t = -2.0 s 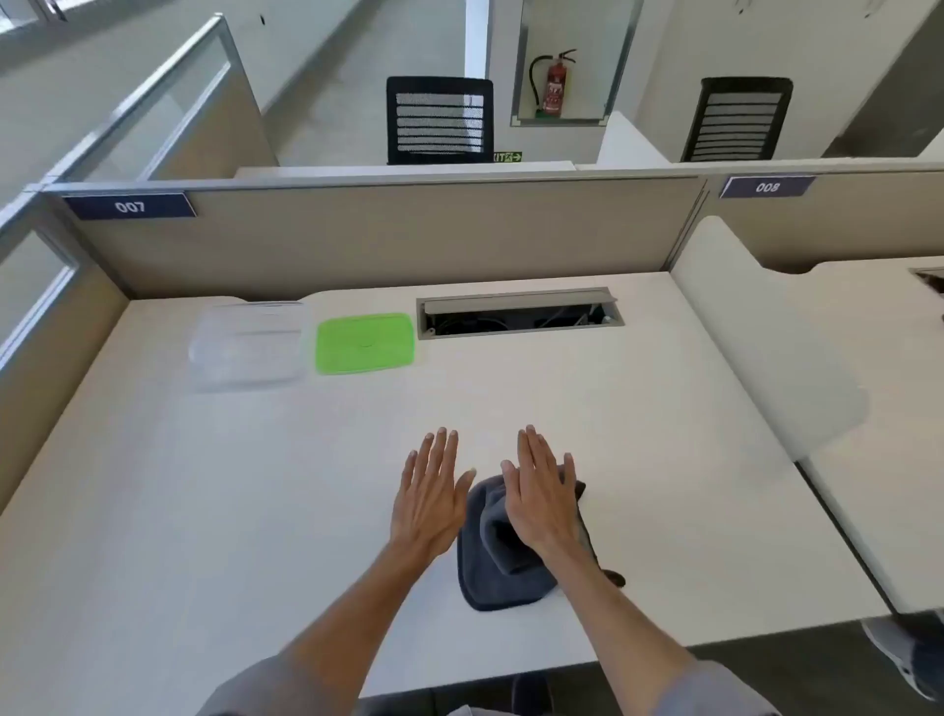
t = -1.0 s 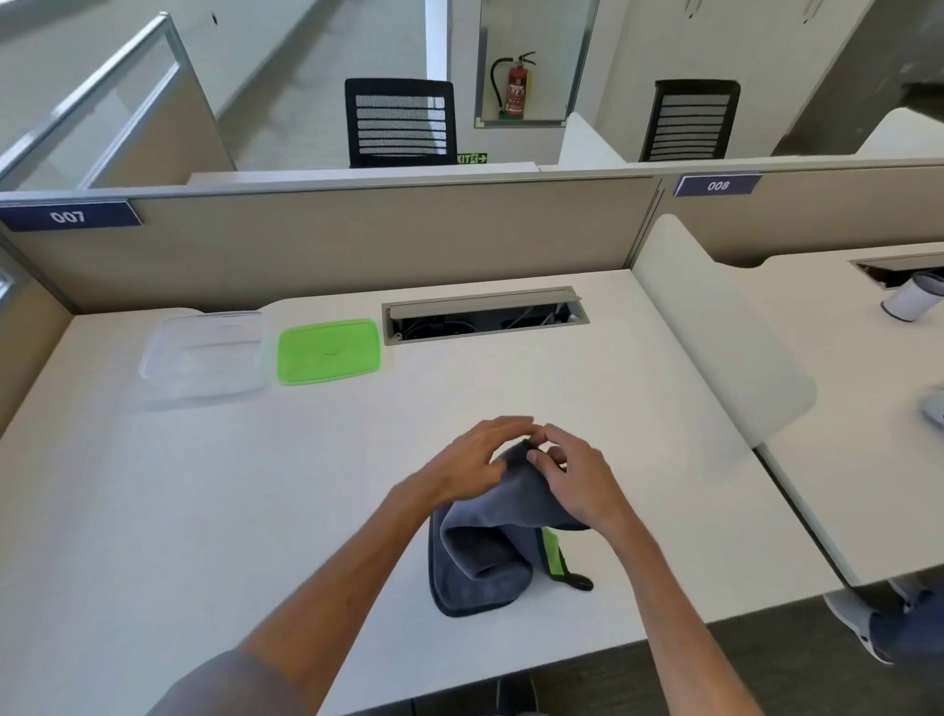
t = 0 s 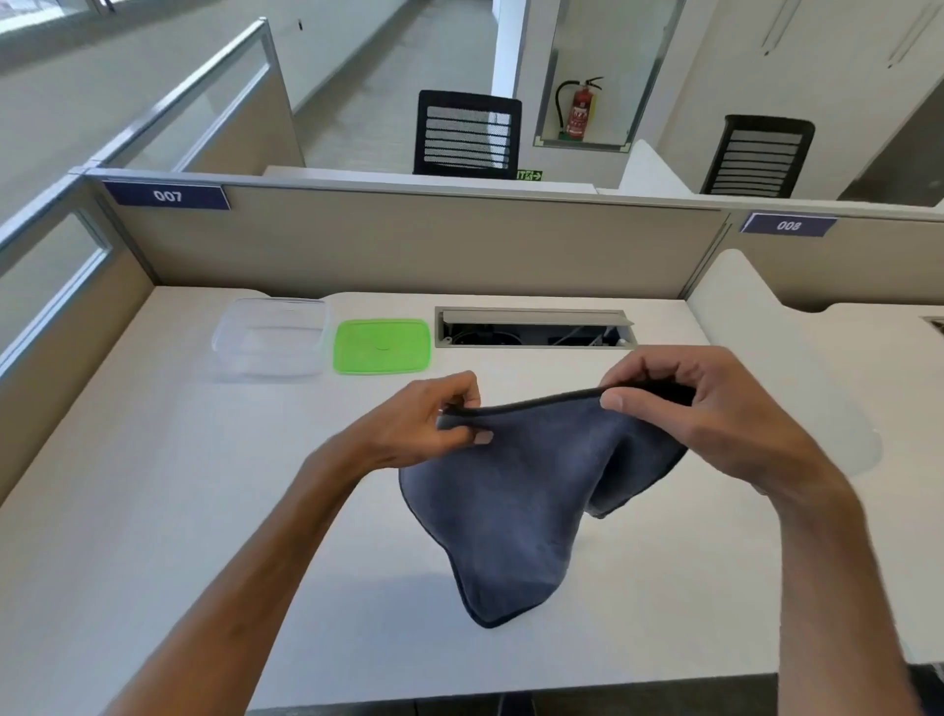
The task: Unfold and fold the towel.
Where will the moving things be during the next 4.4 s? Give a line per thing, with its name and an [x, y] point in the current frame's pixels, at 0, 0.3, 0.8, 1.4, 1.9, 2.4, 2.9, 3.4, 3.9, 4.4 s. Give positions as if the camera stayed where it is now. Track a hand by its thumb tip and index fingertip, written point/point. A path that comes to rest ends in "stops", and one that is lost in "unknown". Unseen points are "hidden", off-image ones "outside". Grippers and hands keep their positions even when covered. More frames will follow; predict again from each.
grey and green towel: [524, 487] [506, 469] [500, 426] [504, 341] [476, 501] [478, 510] [477, 470] [473, 452] [478, 454] [470, 453]
left hand: [485, 435]/[468, 420] [408, 413]/[401, 417] [384, 341]/[387, 339] [372, 319]/[378, 308] [382, 607]/[395, 594] [376, 608]/[389, 599] [386, 475]/[387, 472] [391, 410]/[386, 412] [386, 418]/[384, 407] [406, 459]/[393, 428]
right hand: [610, 397]/[607, 401] [639, 383]/[631, 383] [635, 351]/[622, 345] [652, 335]/[636, 325] [584, 600]/[569, 596] [580, 604]/[570, 604] [567, 465]/[574, 468] [554, 411]/[550, 409] [554, 410]/[555, 404] [516, 456]/[522, 425]

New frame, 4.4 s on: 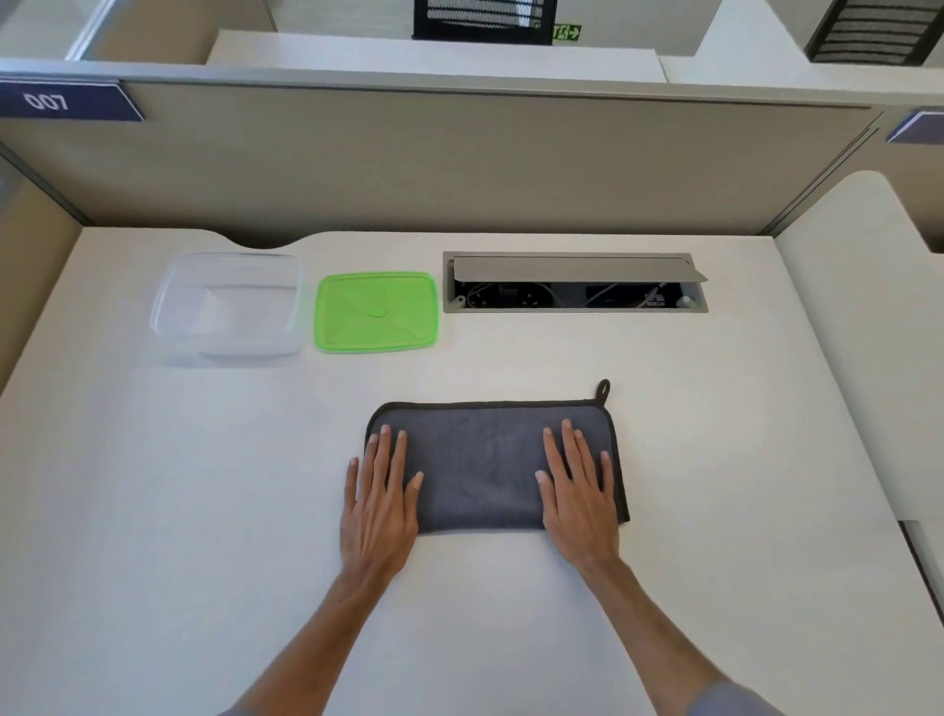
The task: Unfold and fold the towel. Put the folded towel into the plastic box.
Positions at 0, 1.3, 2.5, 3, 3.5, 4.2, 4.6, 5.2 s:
grey and green towel: [490, 465] [488, 465] [430, 463] [426, 464] [426, 467] [437, 482] [420, 485] [388, 488]
left hand: [410, 477]/[393, 436] [504, 546]/[494, 489] [397, 429]/[388, 422] [375, 429]/[374, 420] [431, 430]/[444, 383] [412, 432]/[405, 425] [379, 457]/[371, 440] [334, 465]/[339, 450]
right hand: [548, 472]/[556, 431] [594, 492]/[606, 504] [494, 532]/[467, 475] [483, 543]/[457, 482] [468, 507]/[505, 475] [479, 481]/[491, 480] [470, 465]/[478, 465] [438, 474]/[440, 474]

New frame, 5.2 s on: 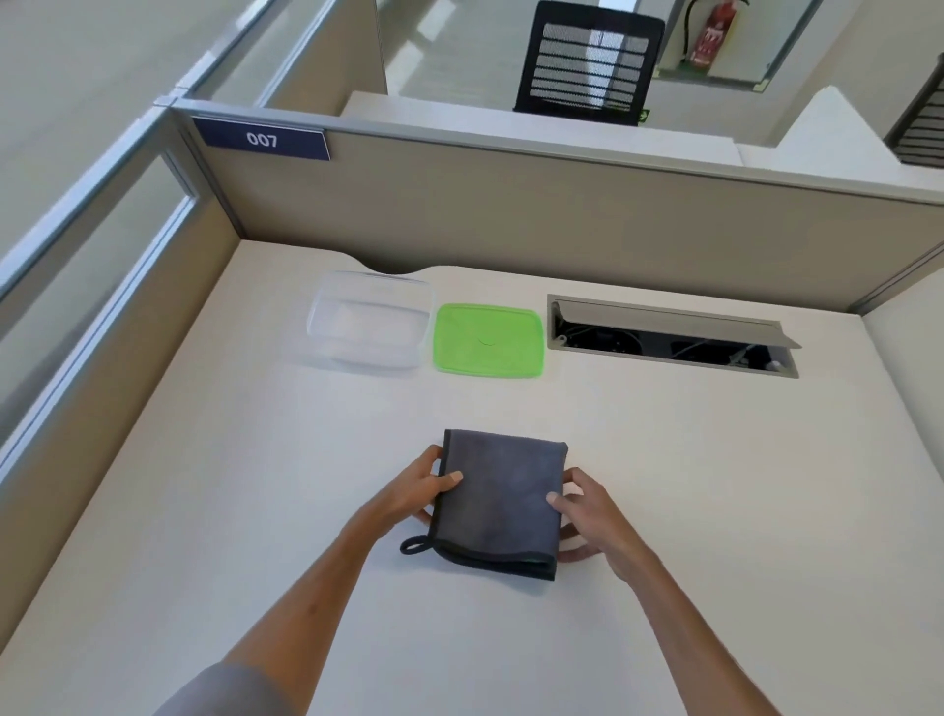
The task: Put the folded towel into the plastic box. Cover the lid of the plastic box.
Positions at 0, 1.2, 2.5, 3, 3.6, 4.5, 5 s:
grey and green towel: [499, 500] [366, 277] [356, 299] [360, 307] stops
green plastic lid: [488, 341] [488, 341] [488, 341] [488, 341] [488, 341] [490, 351] [432, 381]
left hand: [459, 470]/[458, 458] [334, 281]/[338, 256] [342, 272]/[349, 249] [338, 289]/[344, 270] [331, 285]/[337, 284] [406, 373]/[431, 341] [392, 355]/[397, 353]
right hand: [550, 493]/[550, 493] [424, 298]/[428, 282] [409, 288]/[409, 261] [428, 318]/[414, 293] [429, 301]/[425, 291] [491, 377]/[476, 369] [451, 329]/[438, 315]

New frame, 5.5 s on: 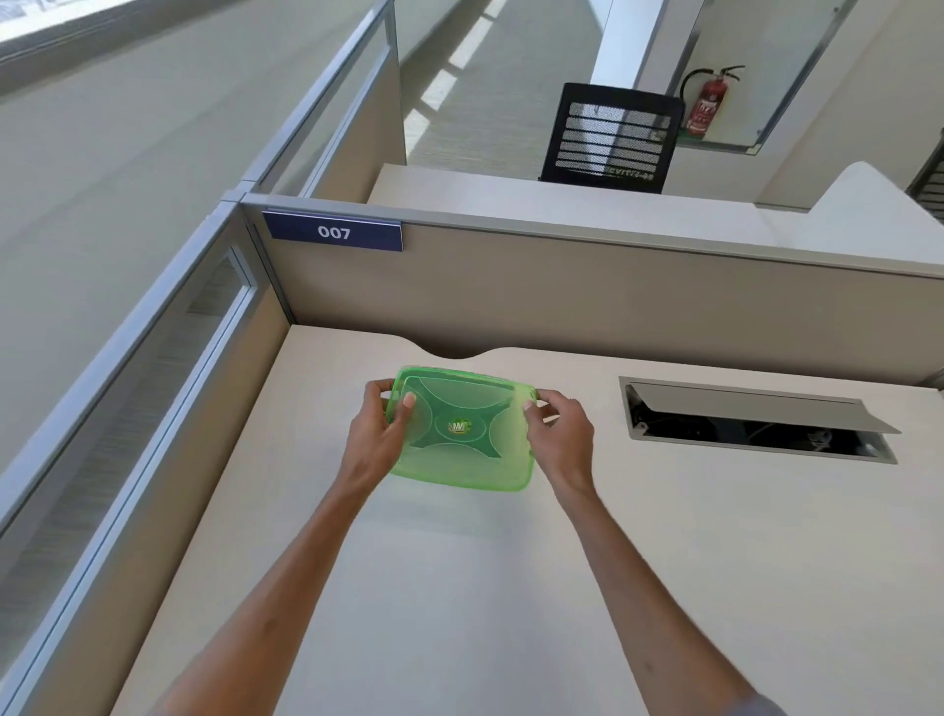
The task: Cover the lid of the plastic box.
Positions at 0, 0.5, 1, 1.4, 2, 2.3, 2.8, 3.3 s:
left hand: [407, 395]/[400, 389] [404, 384]/[391, 375] [402, 357]/[396, 371] [402, 358]/[400, 371] [385, 404]/[382, 416] [391, 426]/[385, 441] [392, 433]/[386, 444] [388, 422]/[387, 422]
right hand: [530, 403]/[531, 396] [513, 391]/[512, 403] [513, 376]/[515, 393] [511, 387]/[515, 391] [524, 423]/[528, 441] [507, 448]/[514, 463] [508, 446]/[515, 459] [535, 447]/[545, 446]

